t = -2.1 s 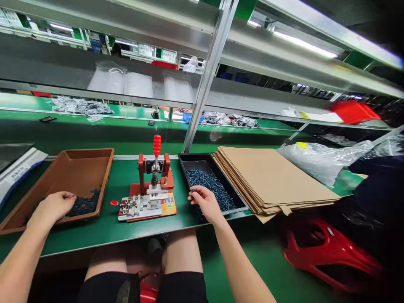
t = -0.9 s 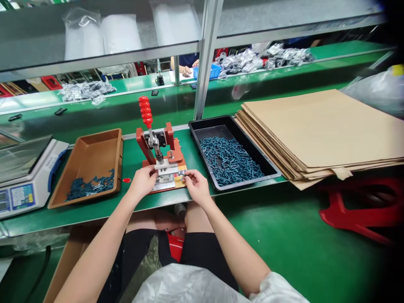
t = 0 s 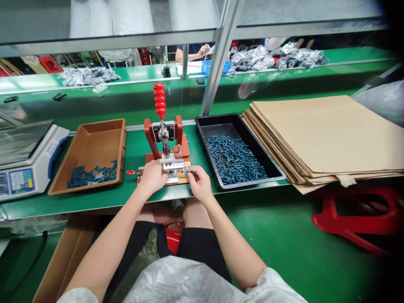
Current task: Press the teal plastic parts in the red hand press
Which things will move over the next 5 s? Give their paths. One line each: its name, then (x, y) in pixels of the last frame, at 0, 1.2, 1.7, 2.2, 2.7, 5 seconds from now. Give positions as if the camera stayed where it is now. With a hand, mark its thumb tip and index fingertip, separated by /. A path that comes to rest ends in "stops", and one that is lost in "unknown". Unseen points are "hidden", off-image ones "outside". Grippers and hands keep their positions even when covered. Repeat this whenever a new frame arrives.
left hand: (165, 170)/(166, 168) (131, 160)/(131, 151) (149, 151)/(144, 139) (184, 147)/(186, 144) (171, 108)/(162, 80) (94, 176)/(97, 174)
right hand: (189, 174)/(186, 172) (175, 172)/(167, 169) (176, 170)/(170, 166) (177, 173)/(170, 169) (177, 171)/(168, 161) (220, 166)/(220, 167)

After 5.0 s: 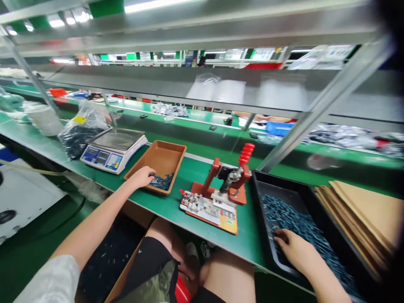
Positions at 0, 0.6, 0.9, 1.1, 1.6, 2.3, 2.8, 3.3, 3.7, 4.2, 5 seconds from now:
red ribbed press lever: (246, 154) (246, 154) (246, 154) (246, 154) (246, 154) (246, 154) (246, 154) (246, 154) (246, 154) (246, 189) (246, 152)
flat teal plastic part: hidden hidden (166, 166) (191, 194) (208, 200) hidden hidden hidden hidden hidden hidden
teal plastic pin: hidden (294, 230) (293, 228) (260, 230) (236, 218) hidden hidden hidden hidden hidden hidden
left hand: (156, 177)/(157, 176) (158, 168)/(155, 171) (166, 166)/(164, 166) (190, 195)/(188, 192) (210, 202)/(209, 205) (213, 212)/(210, 205) (213, 212)/(212, 207) (201, 184)/(201, 173) (212, 177)/(207, 165) (259, 194)/(260, 187) (196, 193)/(198, 192)
right hand: (277, 234)/(276, 236) (299, 233)/(295, 226) (297, 230)/(288, 225) (265, 226)/(257, 227) (239, 223)/(236, 218) (229, 213)/(225, 212) (220, 209)/(215, 203) (221, 210)/(216, 203) (221, 208)/(217, 200) (221, 211)/(217, 203) (216, 209)/(213, 199)

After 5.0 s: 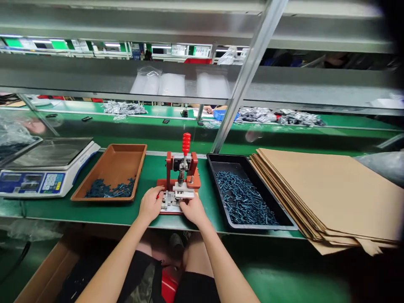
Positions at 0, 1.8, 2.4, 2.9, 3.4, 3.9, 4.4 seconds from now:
flat teal plastic part: hidden hidden (114, 177) (170, 195) hidden hidden hidden
teal plastic pin: hidden hidden (219, 204) (196, 196) (195, 196) hidden hidden
left hand: (160, 191)/(163, 189) (119, 177)/(118, 182) (115, 179)/(114, 176) (171, 197)/(171, 197) (175, 196)/(175, 197) (178, 204)/(176, 198) (178, 203)/(176, 198)
right hand: (181, 199)/(177, 191) (234, 197)/(229, 196) (220, 204)/(218, 201) (197, 199)/(195, 196) (197, 199)/(194, 196) (185, 198)/(181, 196) (183, 198)/(178, 194)

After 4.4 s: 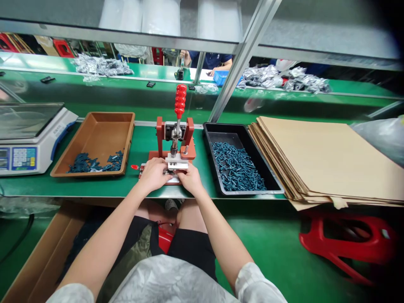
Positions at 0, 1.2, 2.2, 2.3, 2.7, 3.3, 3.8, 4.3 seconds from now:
red ribbed press lever: (181, 101) (181, 101) (174, 136) (177, 136) (176, 102) stops
left hand: (171, 175)/(169, 170) (159, 154)/(154, 142) (194, 151)/(190, 145) (193, 132)/(189, 123) (169, 133)/(157, 104) (138, 158)/(145, 158) (145, 226)/(149, 216) (125, 225)/(131, 233)
right hand: (176, 170)/(171, 166) (176, 170)/(171, 167) (178, 171)/(174, 166) (179, 171)/(173, 164) (179, 170)/(172, 162) (174, 170)/(170, 163) (179, 176)/(180, 176) (143, 232)/(135, 226)

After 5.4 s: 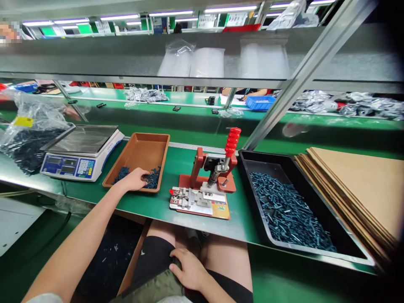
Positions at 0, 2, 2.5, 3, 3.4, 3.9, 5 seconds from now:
teal plastic pin: hidden hidden hidden (270, 200) (222, 207) (221, 204) hidden
left hand: (146, 182)/(150, 174) (168, 267)/(172, 268) unknown
right hand: (173, 267)/(169, 257) (194, 266)/(192, 253) (268, 203)/(260, 200) (274, 204)/(269, 197) (224, 211)/(222, 211) (227, 208)/(221, 206) (219, 199)/(213, 195)

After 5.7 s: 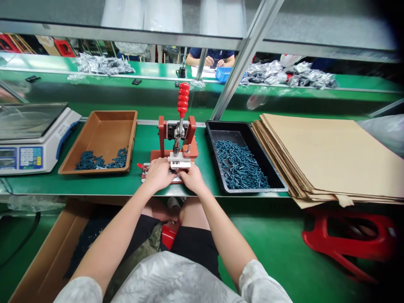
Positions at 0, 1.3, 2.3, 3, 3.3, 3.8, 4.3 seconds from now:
red ribbed press lever: (183, 99) (183, 99) (183, 99) (183, 99) (183, 99) (187, 141) (180, 86)
left hand: (175, 173)/(174, 167) (172, 174)/(172, 174) (168, 176)/(172, 170) (164, 164)/(159, 147) (166, 111)/(158, 87) (205, 155)/(203, 133) (191, 83)/(196, 74)

